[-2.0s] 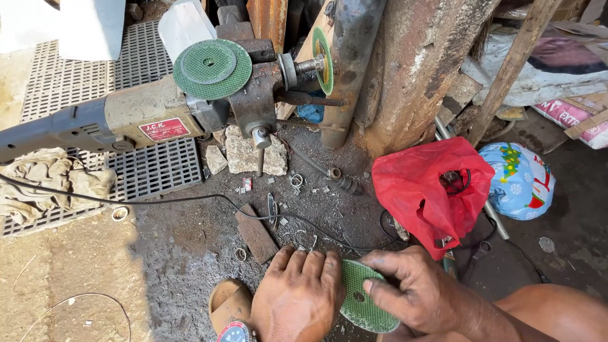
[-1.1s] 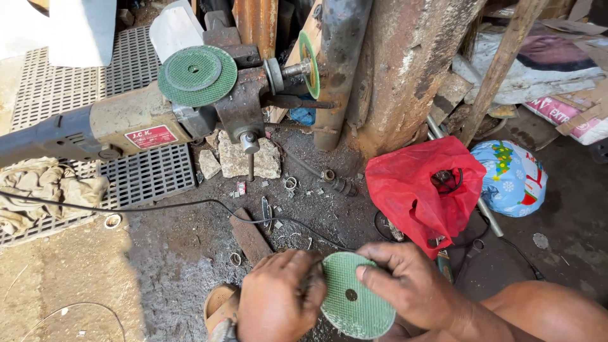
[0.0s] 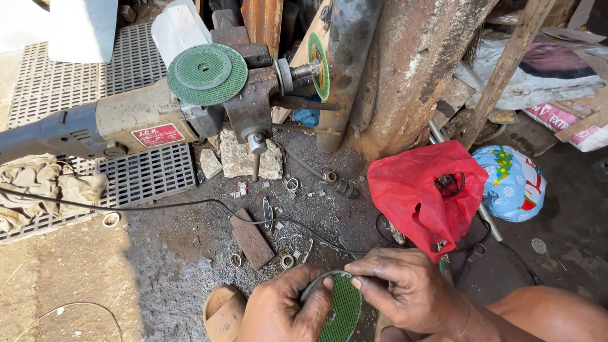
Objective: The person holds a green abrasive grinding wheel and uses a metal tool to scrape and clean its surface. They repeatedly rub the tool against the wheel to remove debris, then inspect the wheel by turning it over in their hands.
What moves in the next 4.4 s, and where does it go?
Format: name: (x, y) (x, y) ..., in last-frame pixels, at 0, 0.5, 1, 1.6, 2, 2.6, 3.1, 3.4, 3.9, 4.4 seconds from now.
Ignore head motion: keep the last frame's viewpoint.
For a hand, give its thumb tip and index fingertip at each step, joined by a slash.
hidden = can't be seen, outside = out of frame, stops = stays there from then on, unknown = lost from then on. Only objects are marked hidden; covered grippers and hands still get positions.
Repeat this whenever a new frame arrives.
green abrasive grinding wheel with yellow label: (329, 311) (334, 293) (323, 318) (314, 263) (319, 268) (350, 281) (324, 276) (336, 278) (334, 282) (307, 279)
left hand: (330, 281)/(334, 282) (338, 289)/(331, 289) (324, 285)/(326, 298) (312, 272)/(320, 261) (322, 280)/(331, 269) (352, 310)/(345, 263) (330, 287)/(336, 258) (341, 300)/(330, 264) (336, 303)/(330, 277) (298, 287)/(305, 269)
right hand: (355, 282)/(346, 270) (346, 284)/(339, 270) (347, 291)/(348, 295) (364, 260)/(356, 256) (358, 264)/(353, 259) (358, 270)/(351, 271) (352, 265)/(354, 269) (357, 272)/(361, 277) (358, 252)/(355, 249) (369, 257)/(366, 261)

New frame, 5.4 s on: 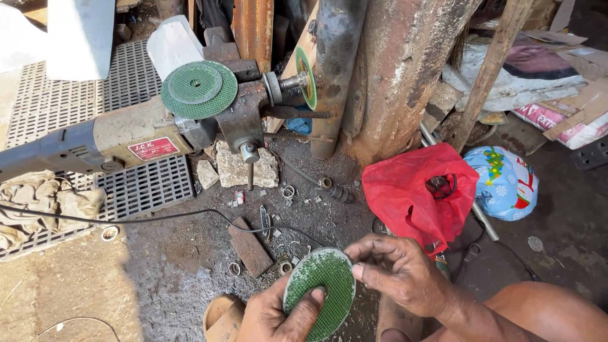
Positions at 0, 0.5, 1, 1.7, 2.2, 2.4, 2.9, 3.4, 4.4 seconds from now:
green abrasive grinding wheel with yellow label: (319, 294) (328, 300) (325, 285) (325, 275) (321, 280) (325, 285) (332, 261) (337, 279) (346, 281)
left hand: (322, 290)/(328, 267) (331, 299)/(337, 290) (314, 277)/(318, 269) (299, 268)/(309, 256) (315, 279)/(318, 271) (329, 289)/(326, 284) (314, 293)/(311, 307) (323, 293)/(328, 268) (346, 313)/(341, 273)
right hand: (354, 270)/(345, 263) (354, 273)/(346, 266) (363, 266)/(365, 266) (361, 260)/(361, 256) (353, 271)/(343, 247) (349, 277)/(340, 265) (366, 280)/(368, 282) (388, 279)/(378, 285) (367, 265)/(355, 247)

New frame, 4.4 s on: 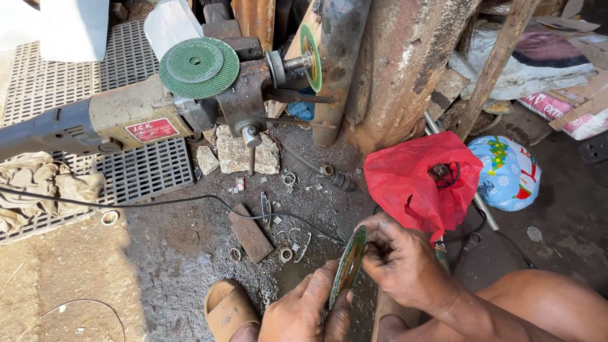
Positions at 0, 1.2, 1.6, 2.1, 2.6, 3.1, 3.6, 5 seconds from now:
green abrasive grinding wheel with yellow label: (348, 267) (333, 272) (344, 268) (322, 268) (324, 273) (321, 290) (323, 284) (196, 259)
small metal scraping tool: hidden (359, 250) (360, 252) (360, 256) (372, 263) (368, 264) (363, 266) hidden
left hand: (348, 299)/(343, 259) (331, 297)/(328, 263) (342, 294)/(338, 262) (317, 284)/(316, 261) (316, 284)/(320, 260) (304, 292)/(315, 256) (317, 289)/(322, 260) (216, 265)/(205, 224)
right hand: (369, 252)/(357, 234) (359, 255)/(371, 261) (365, 254)/(367, 259) (364, 256)/(363, 257) (373, 266)/(376, 272) (384, 246)/(390, 263) (365, 272)/(365, 274) (362, 232)/(367, 239)

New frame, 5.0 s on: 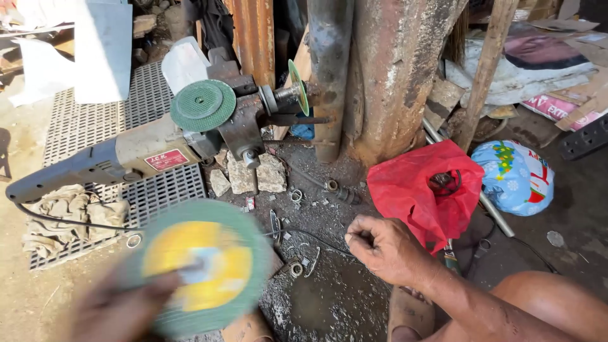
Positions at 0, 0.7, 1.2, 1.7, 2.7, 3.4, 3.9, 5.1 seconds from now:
green abrasive grinding wheel with yellow label: (198, 267) (304, 271) (327, 274) (302, 276) (318, 280) (306, 287) (309, 247) (318, 244)
small metal scraping tool: hidden (348, 265) (347, 271) (346, 277) hidden (347, 276) hidden hidden
left hand: (215, 271)/(206, 237) (298, 270)/(307, 250) (326, 290)/(328, 268) (297, 270)/(309, 260) (318, 289)/(318, 264) (302, 283)/(311, 266) (292, 270)/(298, 254) (315, 286)/(319, 266)
right hand: (352, 239)/(357, 245) (353, 264)/(344, 262) (353, 272)/(354, 277) (352, 277)/(351, 280) (348, 279)/(340, 283) (348, 280)/(352, 282) (350, 259)/(350, 257) (352, 277)/(342, 272)

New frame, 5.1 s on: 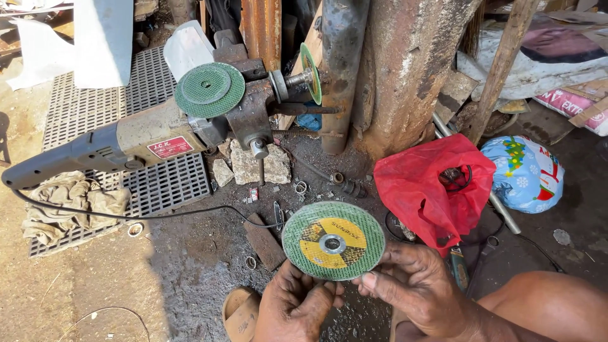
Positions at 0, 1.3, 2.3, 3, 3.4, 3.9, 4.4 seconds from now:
green abrasive grinding wheel with yellow label: (333, 242) (356, 275) (344, 267) (326, 267) (342, 278) (324, 268) (343, 278)
left hand: (329, 285)/(333, 265) (318, 276)/(326, 281) (308, 282)/(318, 247) (317, 278)/(310, 259) (343, 295)/(336, 264) (322, 280)/(310, 249) (341, 297)/(330, 262)
right hand: (370, 278)/(359, 273) (385, 256)/(375, 237) (388, 288)/(390, 286) (369, 274)/(362, 268) (366, 273)/(365, 275) (366, 279)/(369, 283) (363, 279)/(355, 283)

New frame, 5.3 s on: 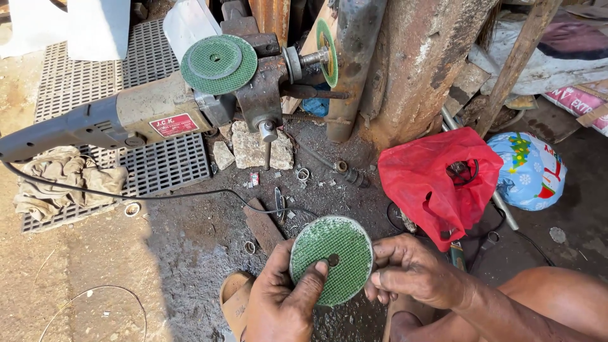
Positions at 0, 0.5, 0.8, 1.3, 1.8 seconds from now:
green abrasive grinding wheel with yellow label: (332, 260) (373, 265) (320, 266) (320, 257) (320, 251)
left hand: (325, 263)/(323, 240) (354, 285)/(362, 247) (312, 266)/(315, 242) (310, 279)/(313, 259) (324, 270)/(324, 247)
right hand: (375, 280)/(366, 287) (373, 272)/(366, 281) (371, 271)/(365, 270) (365, 258)/(367, 261) (365, 266)/(365, 267)

